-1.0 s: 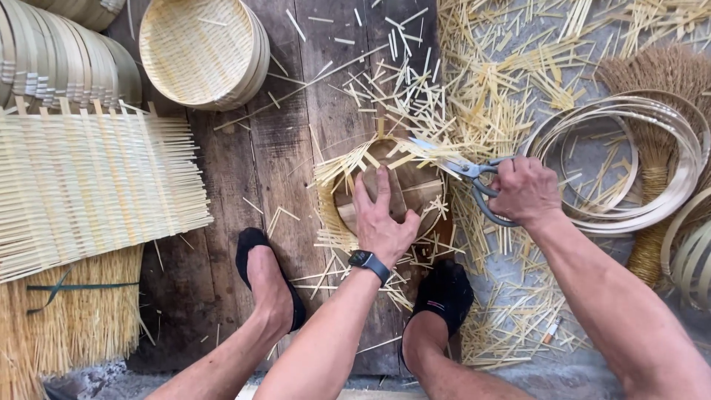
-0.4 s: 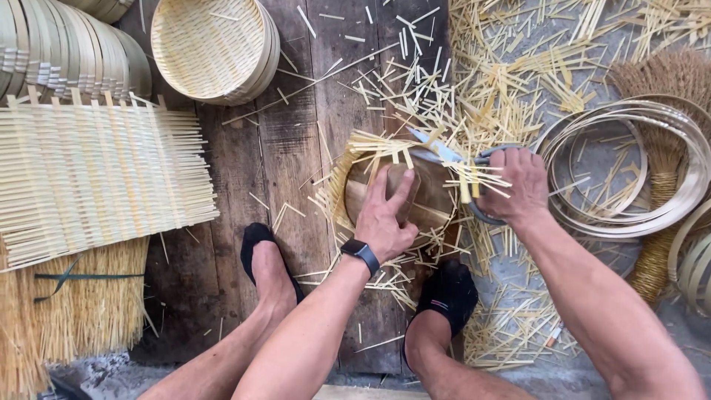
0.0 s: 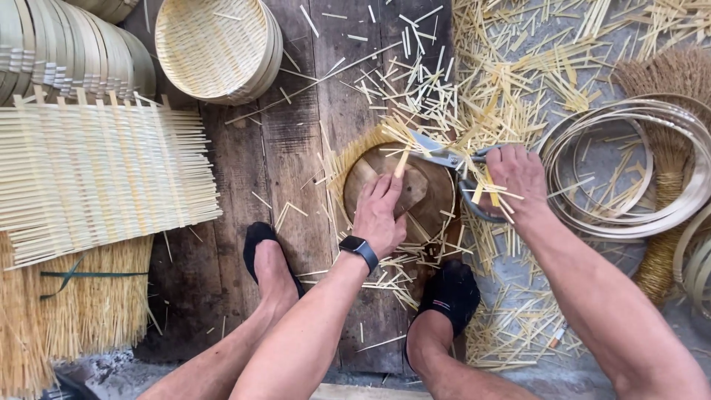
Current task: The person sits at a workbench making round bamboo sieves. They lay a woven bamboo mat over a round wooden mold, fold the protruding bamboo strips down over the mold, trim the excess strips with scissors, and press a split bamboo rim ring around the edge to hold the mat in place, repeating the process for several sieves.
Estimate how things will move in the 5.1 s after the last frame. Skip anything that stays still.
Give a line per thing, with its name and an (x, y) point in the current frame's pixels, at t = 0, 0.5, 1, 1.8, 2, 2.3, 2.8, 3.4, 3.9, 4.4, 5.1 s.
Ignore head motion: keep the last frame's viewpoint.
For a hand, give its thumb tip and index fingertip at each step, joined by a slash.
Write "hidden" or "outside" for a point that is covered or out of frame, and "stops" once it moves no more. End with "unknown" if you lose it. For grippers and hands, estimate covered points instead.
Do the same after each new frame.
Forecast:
large grey-handled scissors: (460, 162) (474, 169) (477, 169) (474, 173) (467, 173) (458, 173) (513, 131) stops
round wooden mold: (400, 196) (396, 199) (396, 200) (393, 201) (399, 204) (398, 208) (402, 201) (410, 214) (416, 213) (407, 214) (408, 192)
round woven bamboo sieve: (394, 193) (395, 198) (396, 199) (392, 201) (399, 204) (398, 207) (403, 200) (413, 212) (418, 213) (407, 216) (409, 196)
left hand: (402, 216)/(399, 169) (386, 226)/(414, 182) (427, 234)/(421, 192) (422, 217)/(387, 168) (416, 221)/(403, 166) (407, 226)/(423, 177) (420, 219)/(414, 174) (428, 156)/(419, 157) (429, 157)/(421, 154) (357, 207)/(353, 204) (377, 228)/(381, 225)
right hand: (491, 178)/(500, 167) (504, 171)/(512, 177) (492, 174)/(515, 170) (484, 183)/(512, 177) (488, 192)/(507, 177) (467, 189)/(497, 169) (489, 180)/(532, 154) (457, 196)/(462, 192) (464, 192)/(469, 191) (455, 222)/(463, 218) (442, 230)/(441, 240)

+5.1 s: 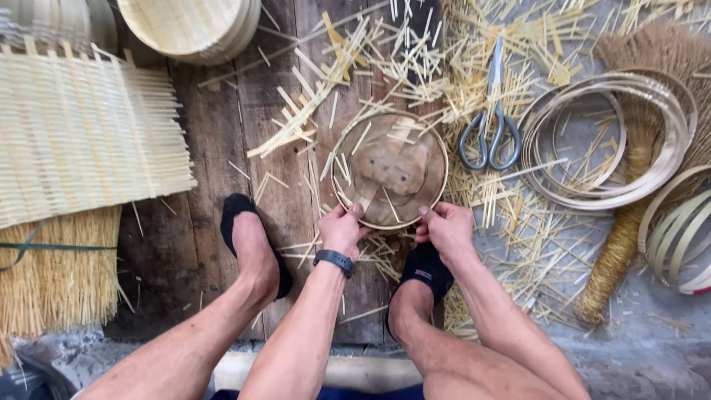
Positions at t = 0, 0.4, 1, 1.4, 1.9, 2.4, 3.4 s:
round wooden mold: (389, 169) (398, 172) (452, 200) (492, 187) (491, 196) (483, 199) (367, 169)
round woven bamboo sieve: (389, 170) (384, 167) (373, 177) (357, 176) outside outside outside
left hand: (358, 205)/(361, 201) (343, 179)/(354, 161) (317, 157)/(332, 165) (421, 201)/(403, 167) (208, 63)/(223, 50) (196, 57)/(208, 44) (311, 167)/(307, 153)
right hand: (422, 207)/(420, 216) (400, 187)/(435, 168) (483, 190)/(455, 177) (521, 194)/(485, 185) (525, 200)/(494, 191) (524, 200)/(489, 196) (425, 166)/(405, 167)

